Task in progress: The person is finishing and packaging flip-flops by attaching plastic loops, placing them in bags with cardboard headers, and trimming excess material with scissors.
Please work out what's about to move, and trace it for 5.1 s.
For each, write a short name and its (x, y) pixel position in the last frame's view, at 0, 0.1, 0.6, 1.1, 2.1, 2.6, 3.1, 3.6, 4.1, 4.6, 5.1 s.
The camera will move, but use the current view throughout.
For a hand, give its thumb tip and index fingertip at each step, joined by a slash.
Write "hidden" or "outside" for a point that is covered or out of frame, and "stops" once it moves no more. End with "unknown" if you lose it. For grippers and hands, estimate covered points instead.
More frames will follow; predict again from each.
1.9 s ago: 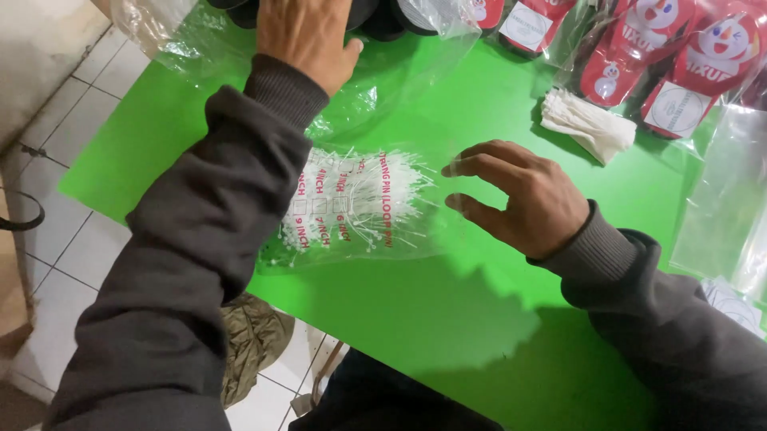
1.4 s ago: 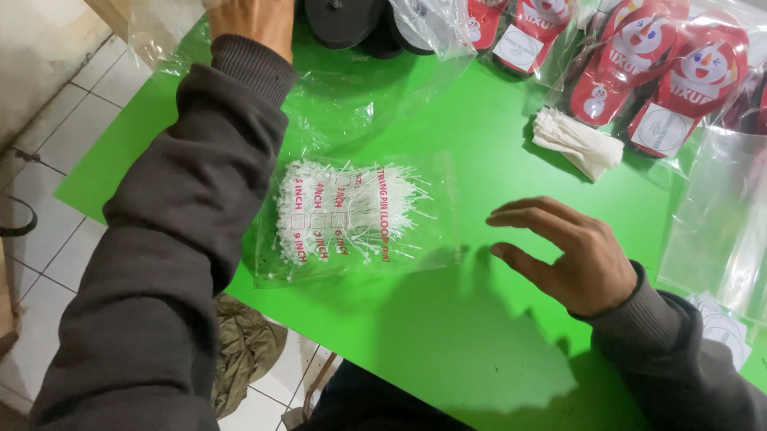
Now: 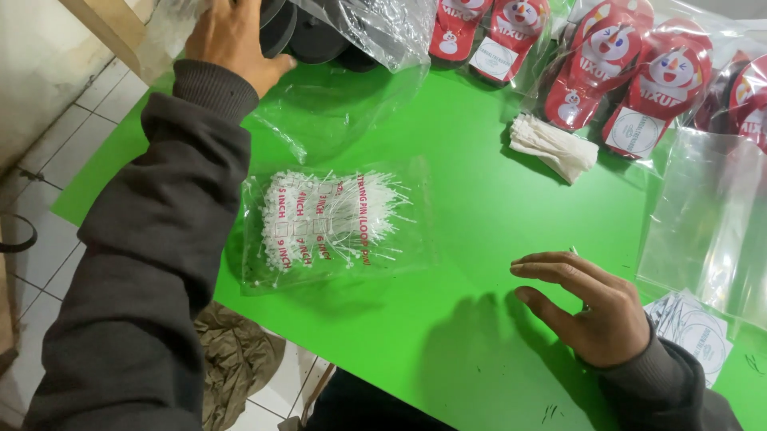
black-handled scissors: (613, 313) (613, 313) (613, 313) (613, 313) (613, 313) (613, 313) (613, 313) (613, 313) (613, 313) (613, 313) (612, 283)
black Kuromi flip-flop: hidden hidden hidden hidden (617, 278) (605, 252) (545, 116) (551, 156) (533, 144) (519, 131) (510, 126)
black Kuromi flip-flop: hidden hidden hidden hidden outside (765, 271) (735, 254) (551, 253) (482, 183) stops
left hand: (289, 61)/outside (308, 32)/outside (304, 20)/(264, 11) unknown
right hand: (519, 299)/(516, 273) (515, 298)/(513, 275) (506, 300)/(501, 280) (508, 301)/(504, 282) (733, 352)/outside (689, 320)/(752, 247) (691, 317)/outside (564, 328)/(610, 273) (566, 321)/(609, 297) (604, 320)/(612, 284) (610, 314)/(615, 280)

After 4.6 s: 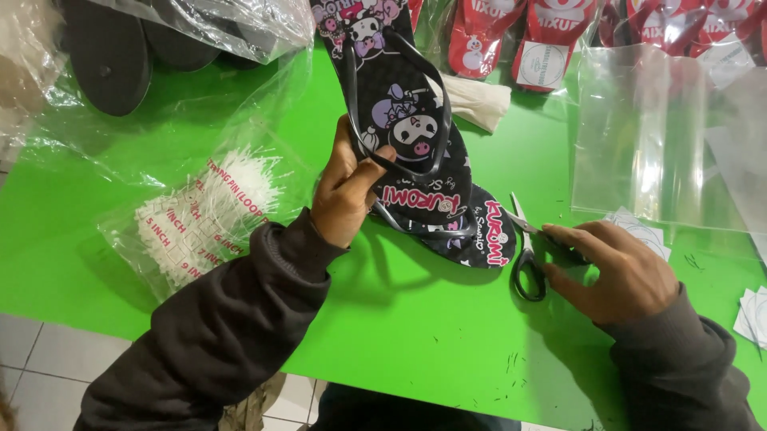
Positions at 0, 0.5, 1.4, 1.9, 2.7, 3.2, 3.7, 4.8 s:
black-handled scissors: (530, 245) (541, 234) (558, 209) (577, 203) (567, 203) (537, 232) stops
black Kuromi flip-flop: (393, 102) (386, 97) (433, 143) (445, 153) (423, 162) stops
left hand: (389, 152)/(386, 108) (400, 155)/(381, 107) (441, 192)/(421, 142) (432, 196)/(432, 147) (433, 215)/(429, 136) (429, 177)/(418, 144) stops
right hand: (548, 271)/(548, 232) (553, 263)/(551, 227) (521, 250)/(535, 207) (540, 231)/(549, 208) (537, 234)/(538, 206) (516, 243)/(536, 219) (520, 243)/(536, 223) (533, 232)/(536, 219)

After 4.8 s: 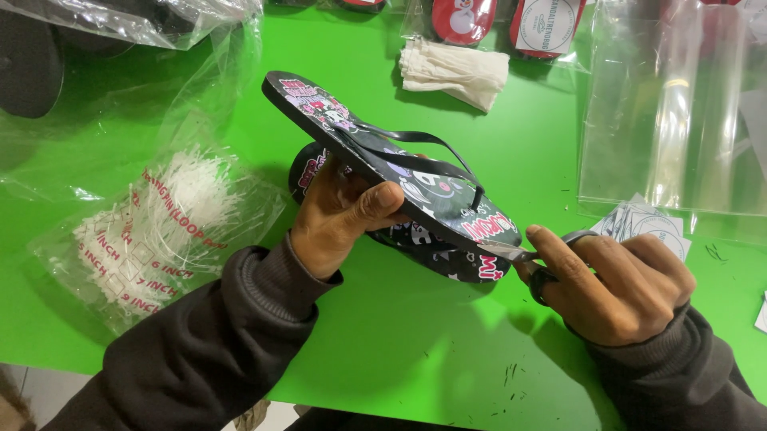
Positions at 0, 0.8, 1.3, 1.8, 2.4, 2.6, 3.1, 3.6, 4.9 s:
black-handled scissors: (530, 259) (526, 258) (525, 259) (521, 259) (519, 260) (519, 261) (517, 258) stops
left hand: (395, 190)/(392, 146) (400, 194)/(395, 151) (405, 200)/(397, 155) (407, 208)/(394, 152) (411, 211)/(396, 155) (412, 212)/(396, 155) (417, 221)/(395, 161) (422, 224)/(402, 169) (430, 231)/(398, 162)
right hand: (531, 249)/(534, 232) (539, 247)/(534, 236) (550, 252)/(535, 236) (519, 254)/(533, 233) (521, 260)/(528, 236) (524, 259)/(531, 236) (532, 260)/(532, 237) (533, 260)/(530, 238) (544, 262)/(529, 239)

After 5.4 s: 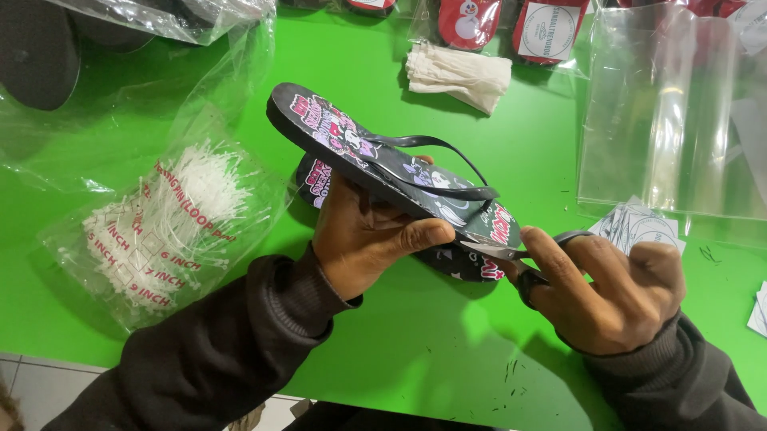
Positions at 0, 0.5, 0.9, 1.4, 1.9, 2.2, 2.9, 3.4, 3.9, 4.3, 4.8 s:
black Kuromi flip-flop: (393, 171) (393, 173) (392, 175) (397, 172) (402, 176) (405, 178) (407, 182) (409, 184) stops
left hand: (444, 230)/(414, 162) (444, 233)/(418, 167) (447, 236)/(421, 171) (434, 232)/(407, 165) (441, 231)/(414, 169) (444, 238)/(418, 171) (449, 243)/(432, 173) (451, 248)/(436, 179) (452, 250)/(435, 177) (453, 250)/(436, 178) (455, 256)/(437, 186)
right hand: (548, 259)/(531, 234) (545, 260)/(530, 237) (555, 267)/(528, 236) (559, 253)/(541, 234) (515, 252)/(537, 238) (533, 251)/(537, 237) (529, 258)/(537, 241) (519, 259)/(538, 238) (514, 261)/(536, 238) (554, 265)/(538, 244) (533, 263)/(532, 244)

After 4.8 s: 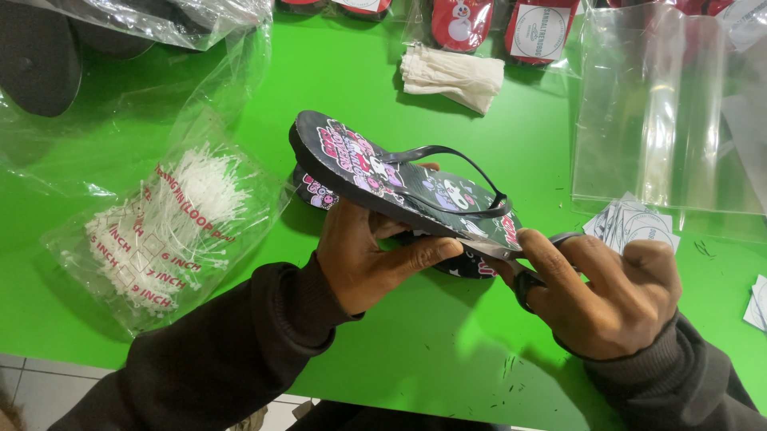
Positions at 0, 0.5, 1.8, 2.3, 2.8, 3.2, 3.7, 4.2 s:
black-handled scissors: (514, 255) (511, 257) (602, 238) (589, 254) (583, 228) (543, 245) (529, 256) (530, 253)
black Kuromi flip-flop: (404, 186) (406, 190) (391, 192) (357, 172) (347, 168) (373, 166) (390, 173) (389, 173)
left hand: (449, 251)/(431, 183) (454, 255)/(439, 191) (378, 225)/(399, 229) (378, 236)/(360, 245) (379, 239)/(363, 248) (408, 221)/(381, 134) (416, 230)/(403, 154) (412, 223)/(408, 161)
right hand: (528, 257)/(525, 239) (511, 260)/(524, 237) (532, 255)/(560, 215) (542, 242)/(563, 226) (551, 237)/(591, 185) (522, 262)/(560, 227) (536, 261)/(547, 245) (532, 267)/(548, 238)

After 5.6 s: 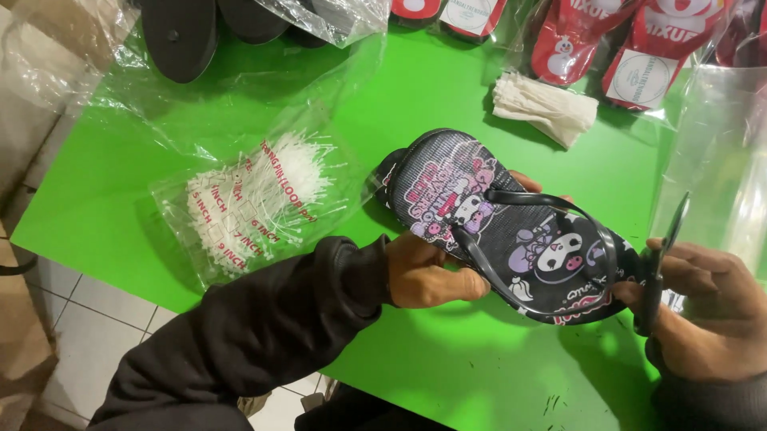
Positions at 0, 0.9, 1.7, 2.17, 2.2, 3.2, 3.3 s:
black-handled scissors: (658, 266) (670, 273) (624, 284) (633, 286) (638, 284) (591, 279) (585, 278)
black Kuromi flip-flop: (509, 230) (523, 207) (504, 232) (509, 232) (510, 232) (484, 289) (478, 290)
left hand: (503, 273)/(538, 212) (493, 245)/(509, 193) (546, 275)/(563, 265) (552, 281)/(564, 271) (551, 277)/(565, 266) (495, 227)/(526, 192) (491, 232)/(524, 192)
right hand: (619, 297)/(648, 256) (630, 301)/(659, 255) (594, 323)/(608, 280) (606, 321)/(608, 277) (611, 323)/(617, 279) (575, 304)/(601, 263) (571, 304)/(596, 264)

